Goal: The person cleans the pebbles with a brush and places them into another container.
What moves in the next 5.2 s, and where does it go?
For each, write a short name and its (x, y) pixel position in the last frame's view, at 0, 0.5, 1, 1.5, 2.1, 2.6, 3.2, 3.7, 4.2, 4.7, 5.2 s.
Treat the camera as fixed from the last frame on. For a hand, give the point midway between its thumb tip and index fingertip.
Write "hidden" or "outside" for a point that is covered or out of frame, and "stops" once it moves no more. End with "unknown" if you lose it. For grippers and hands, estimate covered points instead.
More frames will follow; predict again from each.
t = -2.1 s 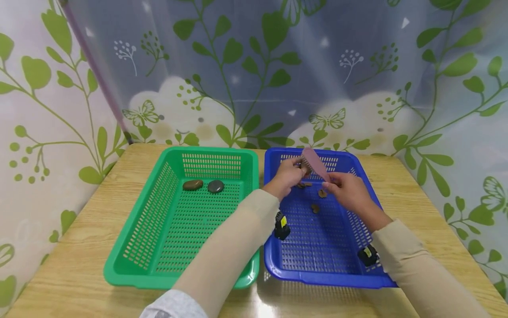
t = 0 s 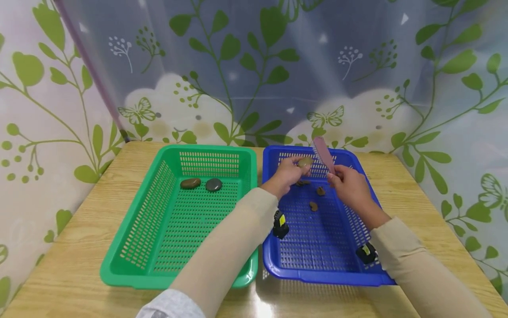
pink scrub brush: (328, 160) (318, 163) (321, 163) (328, 160) (317, 165) (320, 166) (326, 160) (315, 166) (319, 166) (328, 160) (318, 163)
right hand: (325, 169) (318, 172) (320, 174) (325, 171) (317, 177) (318, 178) (323, 171) (316, 176) (319, 178) (326, 171) (320, 170)

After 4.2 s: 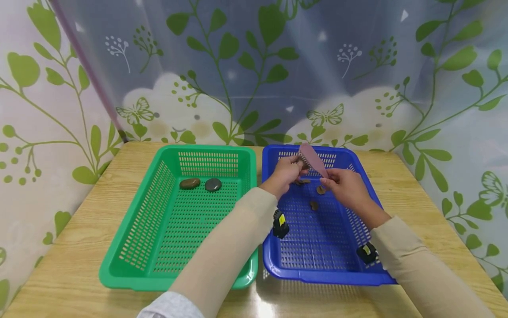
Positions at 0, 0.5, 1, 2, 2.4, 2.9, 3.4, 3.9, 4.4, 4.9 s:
pink scrub brush: (318, 165) (327, 159) (318, 162) (329, 158) (328, 158) (315, 165) (321, 162) (328, 158) (318, 162) (321, 161)
right hand: (319, 177) (326, 170) (320, 169) (328, 168) (326, 167) (316, 173) (322, 170) (327, 168) (319, 169) (321, 171)

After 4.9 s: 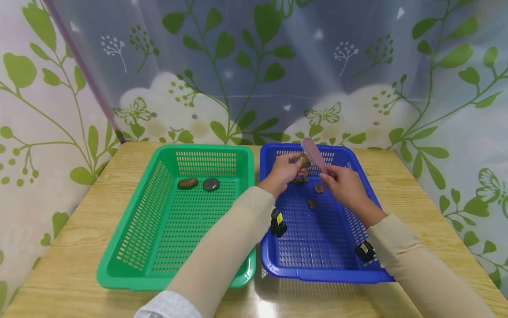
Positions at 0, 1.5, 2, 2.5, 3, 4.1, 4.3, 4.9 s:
tan pebble: (303, 162) (300, 160) (300, 158) (300, 160) (298, 160) (298, 161) (298, 161) (294, 157)
right hand: (319, 169) (317, 176) (321, 172) (316, 169) (314, 176) (314, 172) (314, 175) (320, 180)

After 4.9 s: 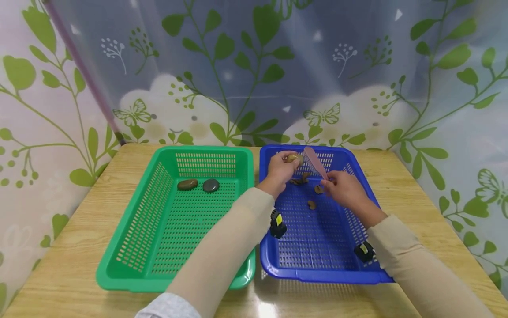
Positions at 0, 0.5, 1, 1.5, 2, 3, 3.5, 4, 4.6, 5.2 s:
pink scrub brush: (320, 169) (319, 163) (317, 163) (316, 169) (316, 163) (319, 161) (324, 158) (317, 162) (315, 164) (310, 171)
tan pebble: (293, 158) (299, 162) (298, 161) (294, 156) (296, 158) (302, 162) (304, 167) (302, 161) (264, 155) (229, 163)
left hand: (296, 158) (301, 160) (301, 161) (295, 155) (295, 155) (299, 156) (300, 160) (301, 152) (267, 149) (234, 158)
right hand: (319, 181) (318, 173) (315, 175) (316, 180) (315, 175) (319, 169) (324, 169) (315, 176) (310, 174) (303, 177)

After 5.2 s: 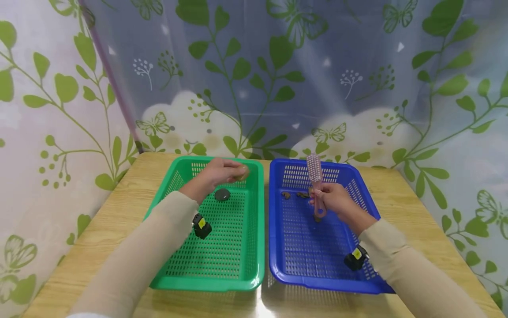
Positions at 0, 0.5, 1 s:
pink scrub brush: (317, 184) (307, 200) hidden
tan pebble: (241, 173) (238, 184) hidden
left hand: (247, 168) (242, 181) unknown
right hand: (310, 189) (308, 207) unknown

